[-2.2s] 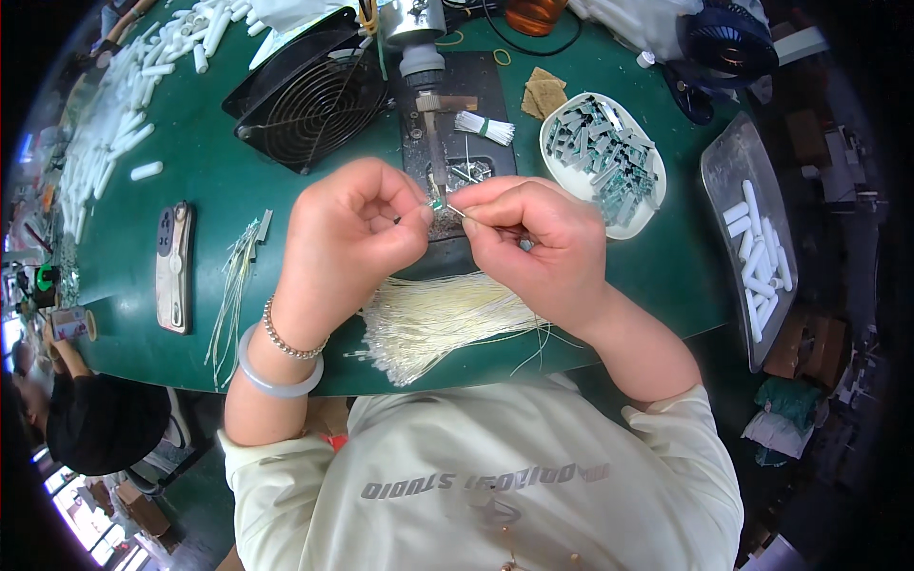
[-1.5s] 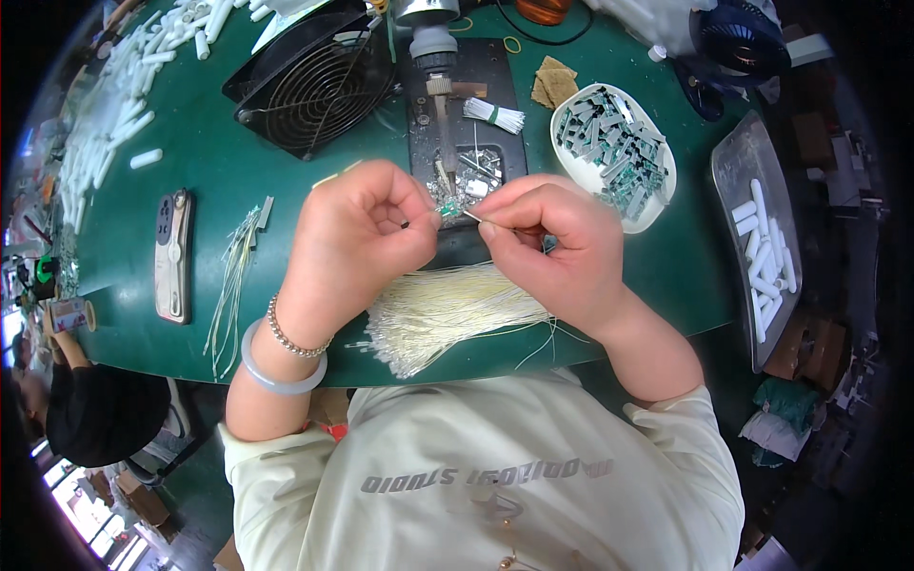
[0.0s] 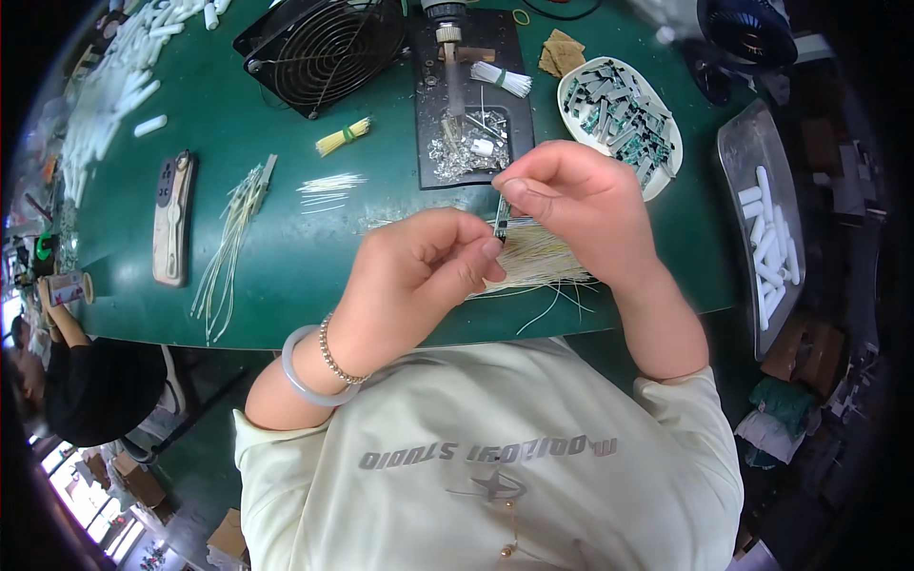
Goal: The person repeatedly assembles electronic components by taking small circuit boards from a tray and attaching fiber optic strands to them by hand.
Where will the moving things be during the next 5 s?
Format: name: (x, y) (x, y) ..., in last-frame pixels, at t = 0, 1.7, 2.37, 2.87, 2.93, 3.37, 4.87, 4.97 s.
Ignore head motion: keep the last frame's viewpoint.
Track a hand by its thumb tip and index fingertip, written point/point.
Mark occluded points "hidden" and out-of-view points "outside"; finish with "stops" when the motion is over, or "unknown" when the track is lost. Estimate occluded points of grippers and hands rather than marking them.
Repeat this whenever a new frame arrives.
small green circuit board: (501, 228) (460, 253) (458, 254) (457, 254) (457, 253) hidden hidden hidden
short white wire: (500, 206) (500, 253) (499, 254) (497, 255) (497, 254) hidden (499, 227) (498, 226)
left hand: (479, 253)/(483, 245) (326, 197)/(320, 184) (327, 202)/(327, 193) (327, 198)/(324, 189) (330, 199)/(327, 190) (329, 201)/(330, 189) (434, 221)/(433, 208) (433, 221)/(433, 208)
right hand: (509, 195)/(501, 183) (503, 251)/(488, 243) unknown

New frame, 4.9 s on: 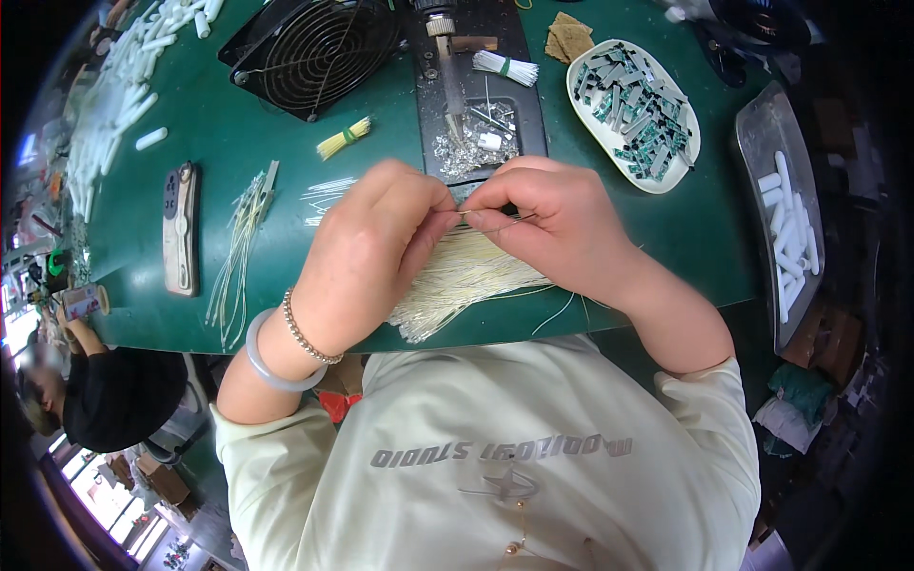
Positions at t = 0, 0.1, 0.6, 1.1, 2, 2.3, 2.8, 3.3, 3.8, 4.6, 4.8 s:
small green circuit board: hidden hidden (467, 202) (470, 191) (472, 148) (477, 138) (477, 137) (476, 139) (474, 165) (492, 174) (474, 252)
short white wire: (508, 226) (508, 225) (512, 209) (501, 194) (490, 154) hidden hidden hidden (518, 174) (543, 180) (520, 241)
short yellow wire: (457, 211) (457, 211) (433, 227) (436, 219) (459, 155) (462, 147) (459, 146) (462, 147) (462, 171) (480, 195) (478, 223)
left hand: (441, 222)/(439, 210) (440, 222)/(438, 210) (441, 224)/(440, 215) (448, 209)/(443, 204) (434, 169)/(429, 168) (445, 162)/(434, 157) (446, 161)/(435, 155) (449, 169)/(436, 159) (440, 190)/(432, 184) (413, 264)/(416, 248) (411, 251)/(409, 236)
right hand: (478, 222)/(474, 207) (478, 220)/(474, 205) (482, 207)/(472, 187) (484, 201)/(476, 182) (502, 176)/(501, 161) (500, 166)/(499, 153) (501, 167)/(501, 154) (505, 167)/(498, 149) (504, 179)/(499, 152) (537, 188)/(530, 184) (518, 238)/(514, 230)

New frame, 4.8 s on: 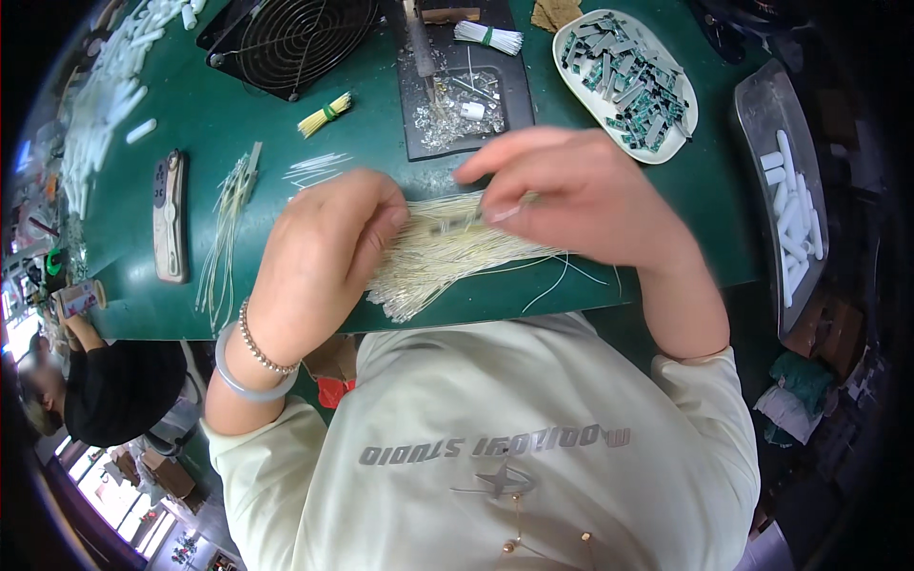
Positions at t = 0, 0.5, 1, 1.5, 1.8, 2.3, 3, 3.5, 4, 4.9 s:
small green circuit board: (457, 224) (456, 249) (436, 283) (420, 304) (448, 205) (452, 199) (464, 192) (455, 182) (456, 155) (454, 107)
short white wire: (506, 211) (497, 238) (481, 275) (473, 281) (511, 205) (519, 187) (504, 189) (503, 177) (499, 156) (463, 125)
short yellow wire: (461, 194) (458, 264) (434, 307) (441, 317) (452, 238) (455, 229) (446, 228) (444, 216) hidden hidden
long white and yellow wire pair: hidden (421, 205) (362, 208) (449, 247) (404, 198) (420, 190) (400, 203) (396, 178) (404, 183) hidden
left hand: (393, 224)/(389, 209) (362, 217)/(356, 201) (282, 215)/(263, 193) (419, 264)/(418, 244) (393, 209)/(388, 205) (408, 202)/(404, 194) (446, 207)/(438, 191) (434, 182)/(433, 169) (439, 178)/(434, 169) (421, 135)/(416, 130)
right hand: (503, 208)/(499, 200) (498, 244)/(494, 235) (482, 275)/(474, 263) (475, 281)/(477, 276) (497, 209)/(489, 205) (488, 186)/(475, 150) (477, 196)/(472, 173) (475, 183)/(469, 159) (477, 161)/(462, 140) (494, 143)/(495, 129)

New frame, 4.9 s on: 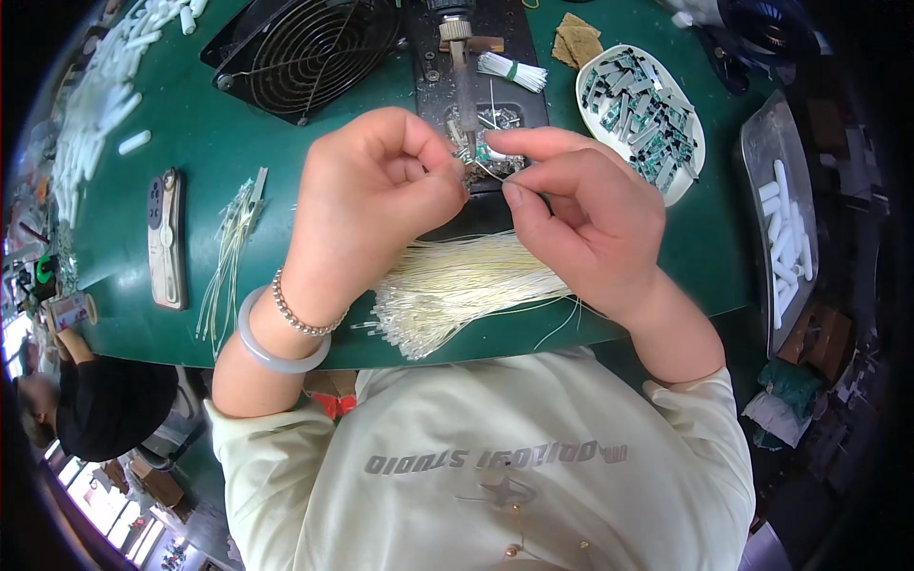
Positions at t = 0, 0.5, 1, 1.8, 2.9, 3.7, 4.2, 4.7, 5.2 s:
small green circuit board: (481, 151) (482, 148) (482, 146) (476, 164) (480, 156) (475, 169) stops
left hand: (443, 176)/(439, 172) (450, 175)/(437, 164) (450, 178)/(437, 166) (456, 189)/(441, 182) (449, 177)/(438, 171) (456, 194)/(441, 184) (452, 183)/(440, 178) (455, 177)/(439, 171) (452, 184)/(436, 173)

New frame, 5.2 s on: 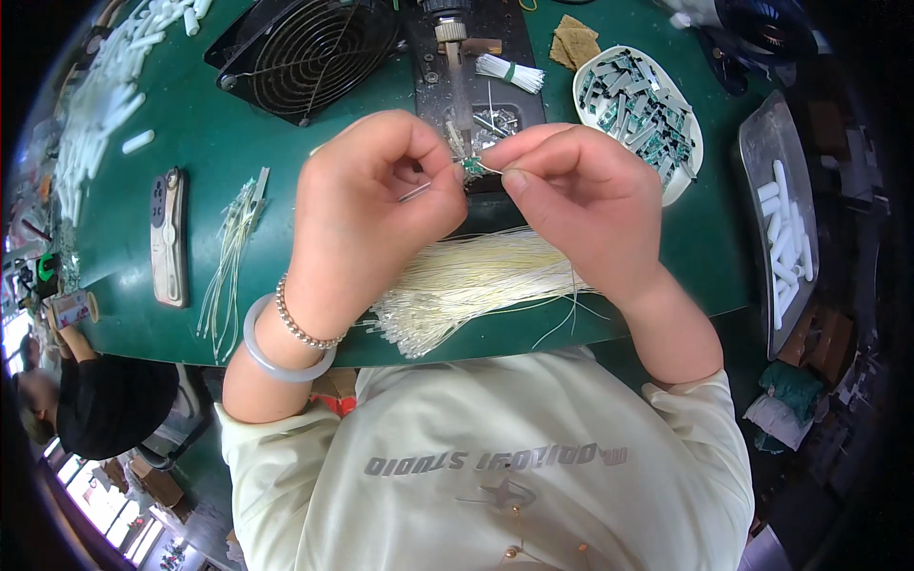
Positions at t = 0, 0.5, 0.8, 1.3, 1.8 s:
small green circuit board: (471, 167) (477, 209) (470, 231) (454, 244) (456, 237)
short white wire: (493, 171) (518, 228) (529, 239) (510, 252) (512, 242)
long white and yellow wire pair: (414, 191) (428, 235) (351, 281) (342, 292) (345, 292)
left hand: (450, 183)/(435, 172) (452, 227)/(441, 215) (321, 199)/(306, 188) (337, 212)/(333, 205) (296, 169)/(295, 168)
right hand: (511, 186)/(511, 176) (499, 226)/(488, 196) (513, 245)/(499, 220) (499, 257)/(486, 233) (497, 248)/(482, 225)

